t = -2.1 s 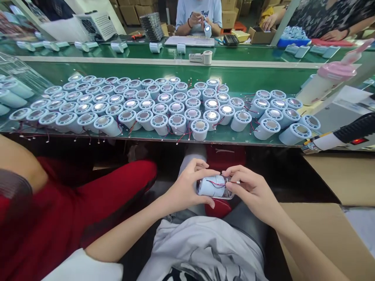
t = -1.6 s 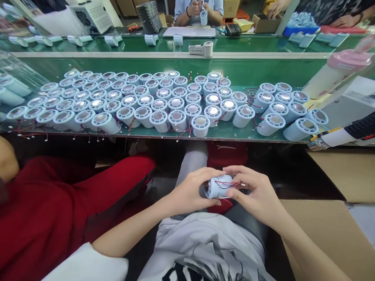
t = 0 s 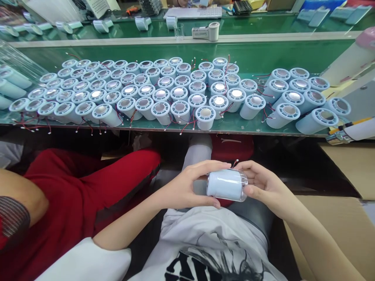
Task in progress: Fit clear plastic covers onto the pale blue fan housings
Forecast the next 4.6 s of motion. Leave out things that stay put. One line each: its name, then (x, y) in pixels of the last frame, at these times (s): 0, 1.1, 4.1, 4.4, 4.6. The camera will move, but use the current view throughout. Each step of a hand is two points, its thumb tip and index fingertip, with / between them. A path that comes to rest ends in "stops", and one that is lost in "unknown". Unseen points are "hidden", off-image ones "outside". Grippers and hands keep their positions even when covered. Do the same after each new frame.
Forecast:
pale blue fan housing: (162, 112) (162, 112) (152, 116) (190, 153) (220, 176)
clear plastic cover: hidden hidden hidden (252, 171) (242, 159)
left hand: (221, 211)/(232, 167) (225, 206)/(231, 168) (155, 125)/(153, 110) (186, 132)/(195, 153) (233, 158)/(232, 170)
right hand: (240, 188)/(234, 173) (242, 163)/(222, 191) unknown

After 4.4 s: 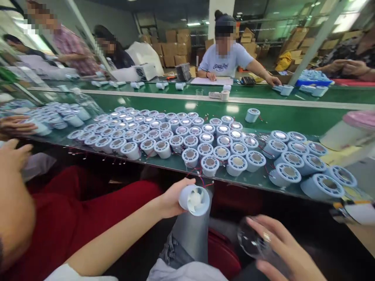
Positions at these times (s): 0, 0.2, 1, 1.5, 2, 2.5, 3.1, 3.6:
pale blue fan housing: (195, 200) (223, 234) (235, 226) (245, 222) (269, 258) outside outside outside
clear plastic cover: (254, 238) (246, 219) (259, 228) (266, 232) (276, 261) outside outside outside
left hand: (194, 179)/(200, 200) (236, 216)/(235, 230) (241, 221)/(242, 223) (254, 240)/(252, 219) outside/(270, 233) outside/(282, 256) outside/(288, 261) outside/(294, 253)
right hand: (249, 251)/(240, 224) (243, 228)/(230, 207) (258, 235)/(250, 230) (256, 236)/(257, 239) (287, 261)/(287, 268) outside outside outside/(290, 263)

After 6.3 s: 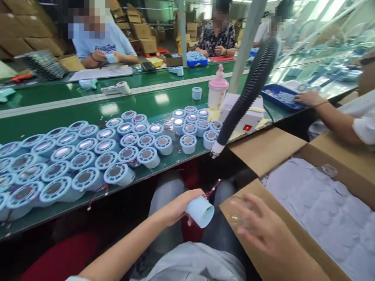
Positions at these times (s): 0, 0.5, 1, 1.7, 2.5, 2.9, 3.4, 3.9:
pale blue fan housing: (200, 211) (182, 208) (186, 209) (183, 220) (181, 224) (179, 223) (179, 220) (185, 226)
clear plastic cover: (240, 215) (196, 210) (191, 209) (191, 220) (191, 223) (191, 222) (184, 220) (187, 226)
left hand: (205, 191)/(207, 204) (192, 224)/(190, 192) (188, 229)/(190, 193) (182, 250)/(189, 200) (177, 256)/(185, 205) (176, 255)/(184, 207) (176, 243)/(183, 197) (176, 258)/(186, 198)
right hand: (247, 225)/(238, 205) (195, 213)/(198, 221) (196, 217)/(194, 211) (196, 232)/(192, 207) (193, 205)/(196, 214) (193, 197)/(191, 236) (194, 234)/(182, 214) (191, 246)/(185, 209)

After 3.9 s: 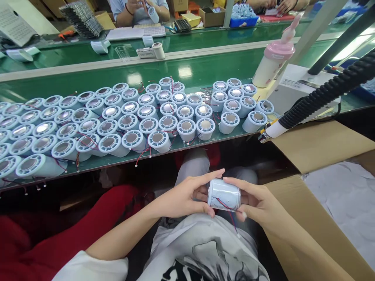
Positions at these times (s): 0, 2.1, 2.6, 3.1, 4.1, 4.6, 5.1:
pale blue fan housing: (159, 140) (143, 158) (152, 186) (147, 176) (141, 181) (125, 202) (137, 189)
clear plastic cover: hidden hidden hidden (196, 193) (161, 174) (158, 154) (158, 175)
left hand: (218, 220)/(224, 170) (145, 175)/(140, 150) (145, 174)/(155, 175) (144, 162)/(151, 164) (134, 167)/(145, 166) (120, 187)/(133, 185) (133, 174)/(143, 176)

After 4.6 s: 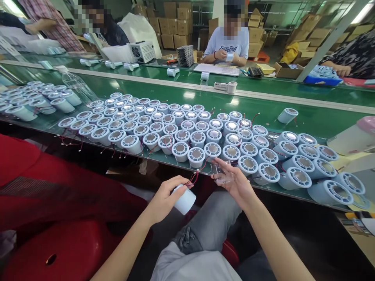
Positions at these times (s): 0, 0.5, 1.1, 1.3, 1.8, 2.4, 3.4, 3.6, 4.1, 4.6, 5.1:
pale blue fan housing: (184, 199) (191, 192) (183, 188) (175, 190) (235, 217) (281, 237) (323, 270) outside outside outside outside
clear plastic cover: (223, 172) (217, 191) (219, 173) (221, 183) (257, 229) (294, 246) outside outside outside outside outside
left hand: (187, 185)/(192, 188) (195, 178)/(198, 183) (186, 177)/(188, 181) (178, 176)/(180, 183) (246, 225)/(249, 215) (286, 269)/(287, 221) outside/(332, 246) outside/(359, 264) outside outside outside/(346, 259)
right hand: (226, 164)/(214, 159) (216, 195)/(208, 174) (221, 163)/(206, 161) (225, 174)/(213, 168) (250, 236)/(245, 231) (305, 260)/(303, 249) outside/(342, 266) outside/(359, 279) outside (362, 272)/outside outside

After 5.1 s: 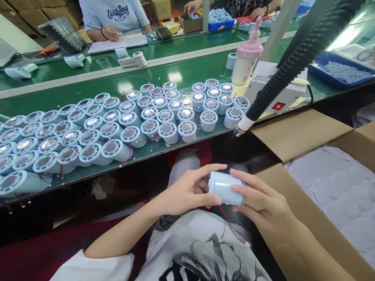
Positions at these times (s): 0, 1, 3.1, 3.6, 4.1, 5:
left hand: (225, 207)/(228, 168) (218, 219)/(223, 170) unknown
right hand: (235, 206)/(234, 185) (233, 191)/(225, 179) unknown

